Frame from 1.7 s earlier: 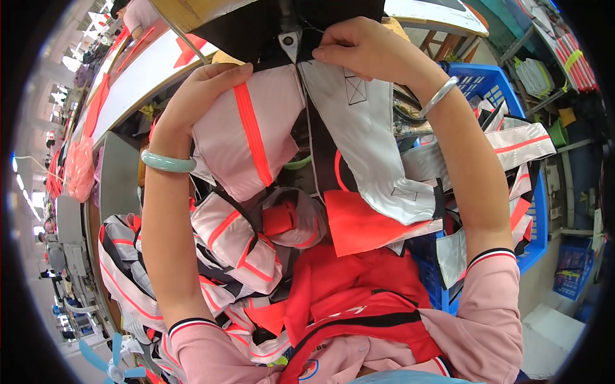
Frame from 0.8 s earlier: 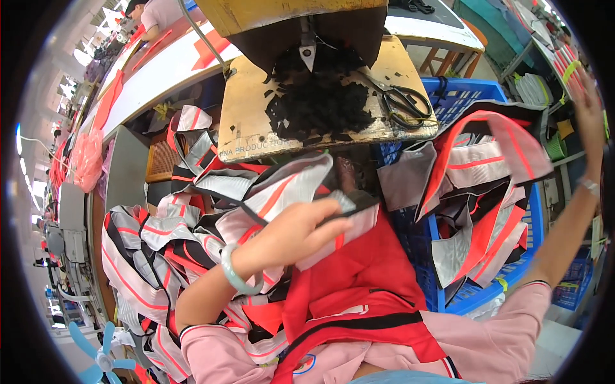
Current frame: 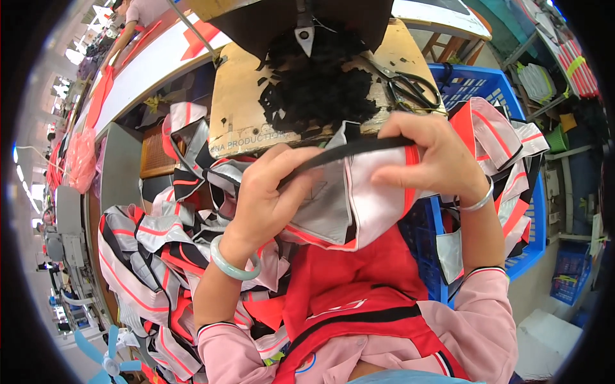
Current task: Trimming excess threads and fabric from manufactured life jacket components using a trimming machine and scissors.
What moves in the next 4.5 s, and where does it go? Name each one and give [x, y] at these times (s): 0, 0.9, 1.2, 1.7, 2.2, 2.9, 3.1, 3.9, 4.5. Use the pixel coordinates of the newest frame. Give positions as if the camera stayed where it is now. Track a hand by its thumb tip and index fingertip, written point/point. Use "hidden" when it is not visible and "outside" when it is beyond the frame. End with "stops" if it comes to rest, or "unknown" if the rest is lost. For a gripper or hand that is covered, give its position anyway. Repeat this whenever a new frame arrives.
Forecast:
grey and neon-red fabric panel: [380, 192] [341, 136] [343, 132] [345, 214] [370, 221] [374, 159] [378, 158] [488, 169] [507, 207]
grey and neon-red fabric panel: [317, 202] [274, 120] [274, 120] [279, 193] [289, 234] [276, 159] [277, 152] [351, 187] [312, 216]
left hand: [308, 176]/[318, 153] [284, 75]/[280, 73] [288, 75]/[282, 73] [348, 151]/[325, 161] [284, 200]/[268, 190] [271, 87]/[270, 95] [271, 76]/[272, 83] [335, 145]/[318, 139] [248, 208]/[248, 189]
right hand: [379, 178]/[390, 150] [341, 78]/[345, 60] [342, 76]/[348, 63] [330, 215]/[325, 197] [349, 181]/[350, 170] [343, 72]/[349, 70] [339, 61]/[342, 63] [560, 119]/[558, 109] [298, 207]/[303, 195]

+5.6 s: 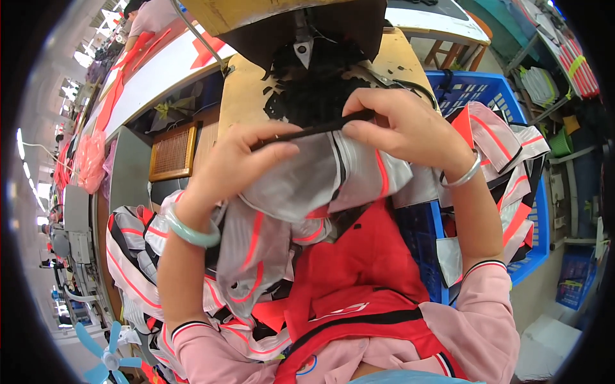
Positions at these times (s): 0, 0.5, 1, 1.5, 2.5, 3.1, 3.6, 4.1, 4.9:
grey and neon-red fabric panel: [370, 173] [352, 128] [349, 125] [373, 204] [308, 225] outside outside [390, 217] [360, 133]
grey and neon-red fabric panel: [288, 182] [273, 133] [267, 121] [327, 204] [266, 224] [228, 336] [313, 248] [287, 195] [276, 137]
left hand: [300, 151]/[302, 136] [281, 100]/[279, 104] [272, 77]/[273, 78] [334, 151]/[331, 138] [292, 284]/[277, 267] [190, 275]/[176, 258] [313, 292]/[329, 271] [273, 135]/[270, 136] [254, 67]/[256, 72]
right hand: [354, 127]/[357, 116] [329, 85]/[329, 83] [327, 64]/[327, 64] [374, 225]/[369, 203] [333, 212]/[336, 209] outside [368, 298]/[366, 288] [366, 127]/[368, 127] [332, 59]/[332, 65]

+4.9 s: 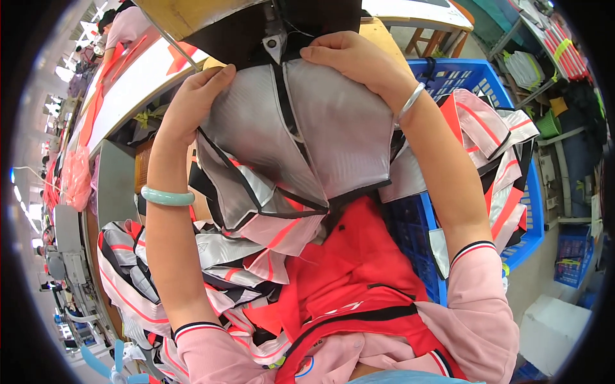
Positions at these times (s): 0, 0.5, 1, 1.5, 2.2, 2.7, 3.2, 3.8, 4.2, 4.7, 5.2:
grey and neon-red fabric panel: [341, 130] [467, 169] [518, 194] [495, 171] [482, 151] stops
grey and neon-red fabric panel: [255, 139] [246, 187] [262, 188] [261, 192] [278, 180] [296, 184] [270, 157] [276, 134] [280, 128] [303, 177] [370, 210]
left hand: [226, 68]/[230, 73] [216, 146]/[218, 151] [227, 151]/[225, 153] [214, 168]/[216, 174] [241, 162]/[236, 156] [272, 150]/[276, 135] [254, 111]/[260, 101] [252, 89]/[256, 83] [245, 83]/[249, 75] [279, 180]/[253, 139] [290, 209]/[282, 208]

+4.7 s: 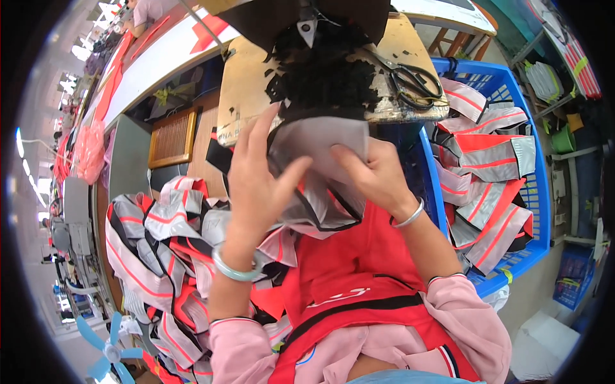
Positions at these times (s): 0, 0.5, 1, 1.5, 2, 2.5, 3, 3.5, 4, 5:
grey and neon-red fabric panel: [322, 158] [386, 191] [368, 172] [358, 135] [357, 123] [382, 201] [386, 212] [374, 163] [365, 141] [374, 125]
grey and neon-red fabric panel: hidden [313, 196] [301, 170] [273, 131] [273, 124] [290, 171] [310, 196] [309, 156] [284, 126] [277, 94]
left hand: [297, 160]/[275, 117] [306, 189]/[299, 188] [288, 144]/[280, 155] [249, 88]/[253, 94] [241, 83]/[252, 87] [266, 149]/[268, 157] [322, 188]/[319, 156] [309, 132]/[312, 114] [296, 92]/[291, 100] [267, 50]/[268, 59]
right hand: [334, 157]/[331, 148] [415, 151]/[434, 116] [348, 95]/[346, 84] [326, 59]/[328, 65] [325, 44]/[318, 50] [355, 130]/[340, 105] [387, 151]/[380, 142] [368, 120]/[370, 108] [359, 84]/[362, 80] [360, 53]/[364, 50]

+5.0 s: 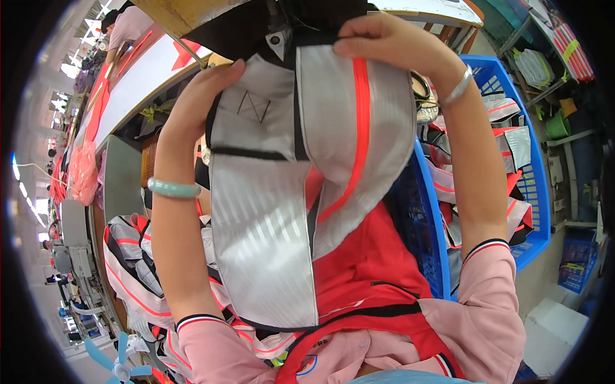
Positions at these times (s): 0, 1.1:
grey and neon-red fabric panel: [356, 134] [446, 189]
grey and neon-red fabric panel: [255, 110] [367, 228]
left hand: [240, 66]/[244, 74] [290, 211]/[284, 190]
right hand: [334, 61]/[340, 56] [349, 188]/[344, 180]

